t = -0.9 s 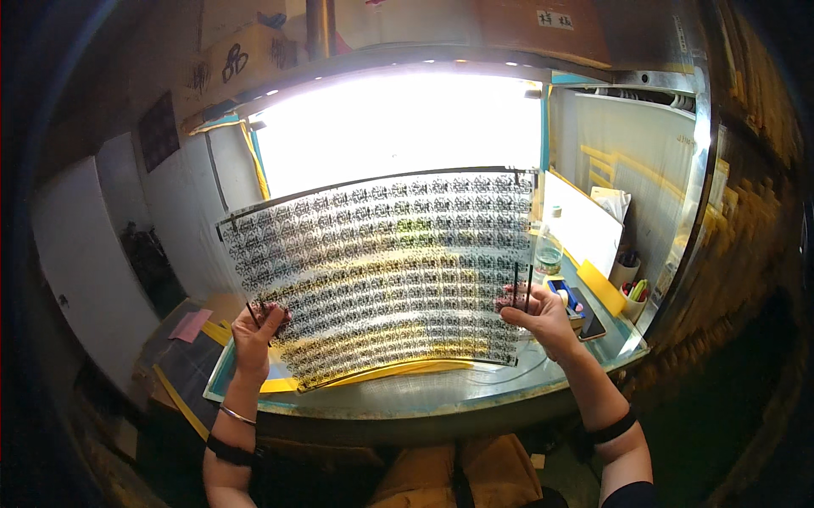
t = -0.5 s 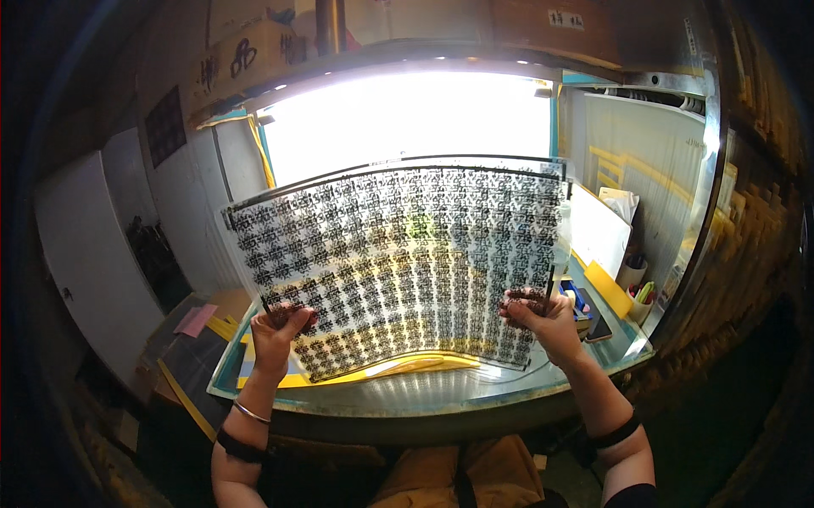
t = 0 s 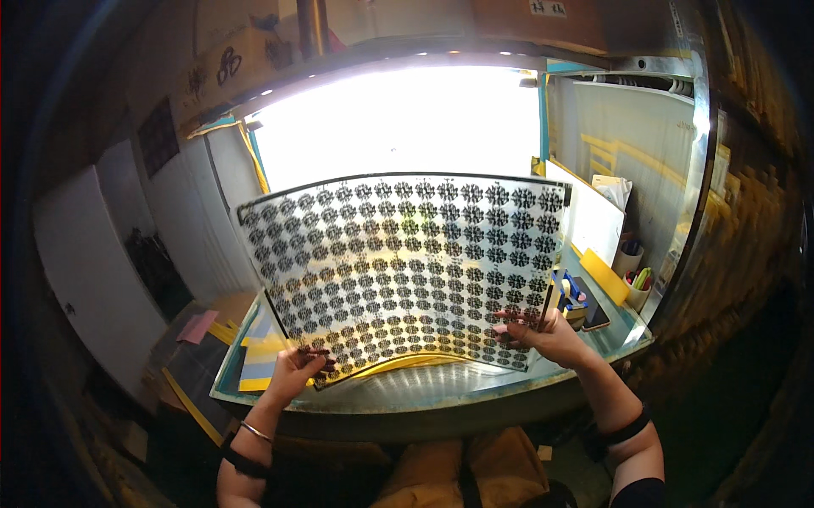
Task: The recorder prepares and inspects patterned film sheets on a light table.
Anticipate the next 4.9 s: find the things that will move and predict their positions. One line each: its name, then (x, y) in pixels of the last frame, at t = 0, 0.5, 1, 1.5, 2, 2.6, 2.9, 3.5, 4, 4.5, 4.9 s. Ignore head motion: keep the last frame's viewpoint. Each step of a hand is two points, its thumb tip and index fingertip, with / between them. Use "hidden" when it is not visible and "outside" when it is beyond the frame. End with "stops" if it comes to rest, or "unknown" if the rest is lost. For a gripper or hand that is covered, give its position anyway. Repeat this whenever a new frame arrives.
black-patterned transparent film sheets: (407, 272) (413, 270) (464, 284) (590, 255) (480, 354) (463, 427) (454, 420) (449, 399) (453, 394) (456, 394) (376, 365)
yellow-edged plastic sleeve labeled 22028: (356, 324) (356, 324) (356, 324) (352, 321) (308, 336) (302, 337) (304, 339) (296, 351) (297, 356) (301, 363) (376, 364)
left hand: (322, 360)/(325, 352) (320, 351)/(321, 342) (321, 300)/(329, 299) (448, 359)/(439, 329) (327, 428)/(320, 412) (307, 375)/(293, 388) (303, 370)/(292, 381) (284, 431)/(281, 431) (295, 427)/(293, 427) (332, 385)/(331, 379) (432, 394)/(430, 393)
right hand: (508, 326)/(495, 317) (513, 326)/(501, 312) (592, 324)/(591, 296) (668, 347)/(655, 341) (609, 372)/(601, 348) (618, 420)/(604, 402) (601, 414)/(590, 397) (555, 410)/(548, 403) (560, 410)/(555, 397) (555, 413)/(552, 394) (413, 411)/(408, 405)

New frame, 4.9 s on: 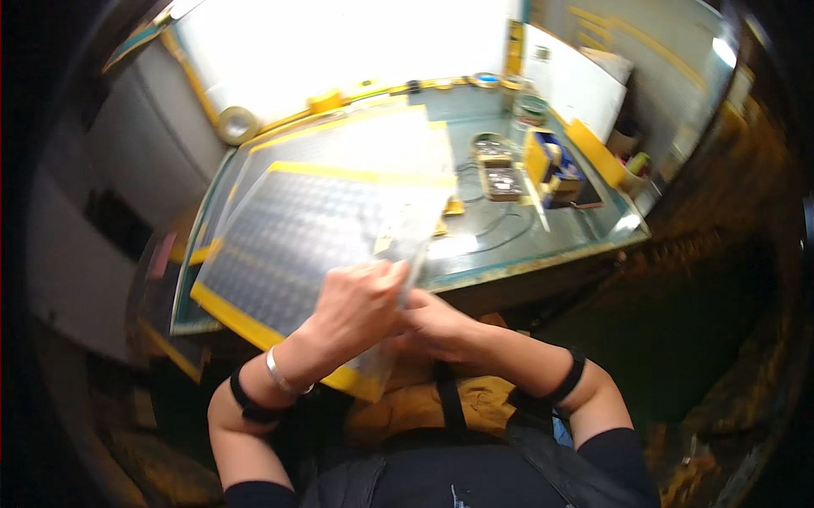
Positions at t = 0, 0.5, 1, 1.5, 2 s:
black-patterned transparent film sheets: (324, 254) (332, 259) (253, 265) (167, 280) (169, 298)
yellow-edged plastic sleeve labeled 22028: (324, 254) (332, 259) (253, 265) (167, 280) (169, 298)
left hand: (394, 285)/(391, 286) (276, 366)/(288, 371) (195, 354)/(206, 347) (126, 367)/(126, 365) (183, 359)/(183, 356)
right hand: (374, 308)/(369, 298) (414, 343)/(394, 331) (489, 251)/(480, 236) (497, 243)/(491, 237) (498, 246)/(492, 239)

